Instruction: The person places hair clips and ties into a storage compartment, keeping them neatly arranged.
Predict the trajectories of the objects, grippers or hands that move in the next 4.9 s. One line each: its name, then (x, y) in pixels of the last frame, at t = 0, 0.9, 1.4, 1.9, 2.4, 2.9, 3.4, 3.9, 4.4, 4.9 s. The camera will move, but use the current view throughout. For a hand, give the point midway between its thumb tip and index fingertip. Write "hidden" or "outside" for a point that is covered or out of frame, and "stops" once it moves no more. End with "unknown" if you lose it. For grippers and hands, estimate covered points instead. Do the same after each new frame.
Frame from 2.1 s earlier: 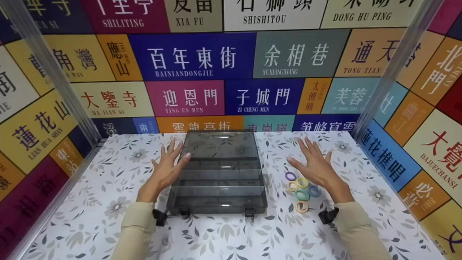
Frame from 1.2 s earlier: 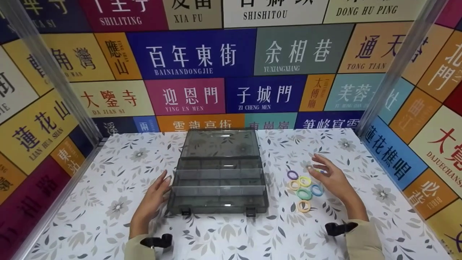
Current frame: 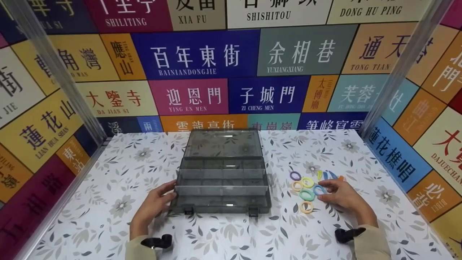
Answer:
blue hair tie: (318, 190) (317, 189) (313, 180) (293, 174) (272, 175) (247, 171) (223, 164) (205, 163) (193, 162) (190, 163)
right hand: (322, 187) (321, 186) (316, 177) (297, 172) (275, 172) (250, 169) (227, 162) (209, 161) (198, 159) (195, 160)

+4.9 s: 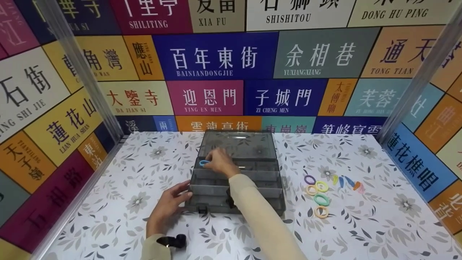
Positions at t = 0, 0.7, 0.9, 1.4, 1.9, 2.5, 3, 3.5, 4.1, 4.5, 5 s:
yellow hair tie: (322, 186) (322, 186) (322, 186) (322, 186) (322, 186) (322, 186) (322, 186) (322, 186) (323, 185) (325, 182) (315, 171)
right hand: (210, 160) (215, 156) (222, 157) (252, 167) (284, 165) (325, 161) (329, 174) (325, 182) (324, 183) (326, 179) (318, 169)

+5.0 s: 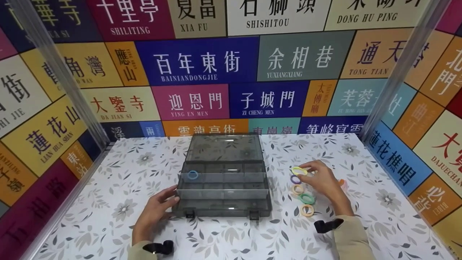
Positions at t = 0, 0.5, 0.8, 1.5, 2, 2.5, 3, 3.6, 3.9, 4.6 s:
yellow hair tie: (299, 170) (277, 169) (258, 165) (220, 157) (202, 156) (203, 164) (203, 167) (207, 174) stops
right hand: (303, 168) (279, 167) (261, 163) (224, 156) (207, 155) (208, 162) (208, 165) (208, 160) (221, 162) (263, 161)

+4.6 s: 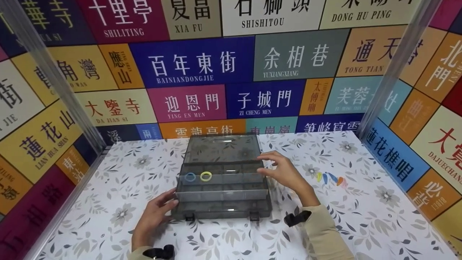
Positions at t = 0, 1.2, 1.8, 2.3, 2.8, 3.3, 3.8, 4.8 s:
purple hair tie: (294, 178) (294, 178) (294, 178) (294, 176) (290, 166) (275, 161) (250, 161) (216, 163)
right hand: (261, 162) (297, 173) (298, 175) (298, 174) (293, 164) (278, 159) (252, 159) (221, 163)

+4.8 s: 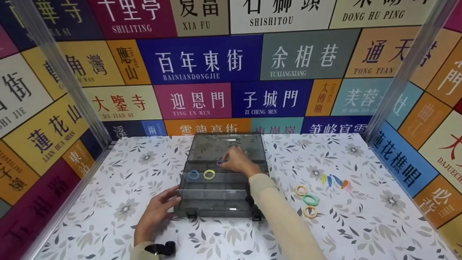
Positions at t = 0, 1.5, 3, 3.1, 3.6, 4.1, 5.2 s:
purple hair tie: (220, 162) (219, 172) stops
right hand: (225, 162) (222, 166) (283, 160) (290, 160) (303, 173) (303, 184) (301, 184)

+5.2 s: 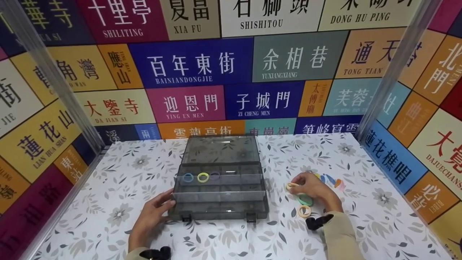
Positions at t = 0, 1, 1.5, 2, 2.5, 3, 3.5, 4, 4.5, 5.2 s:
peach hair tie: (292, 186) (263, 168) (238, 158) (222, 160) (223, 167) (224, 172) stops
right hand: (295, 184) (267, 167) (240, 157) (226, 160) (228, 165) (229, 170) (229, 169) (238, 160) (267, 163) (304, 186)

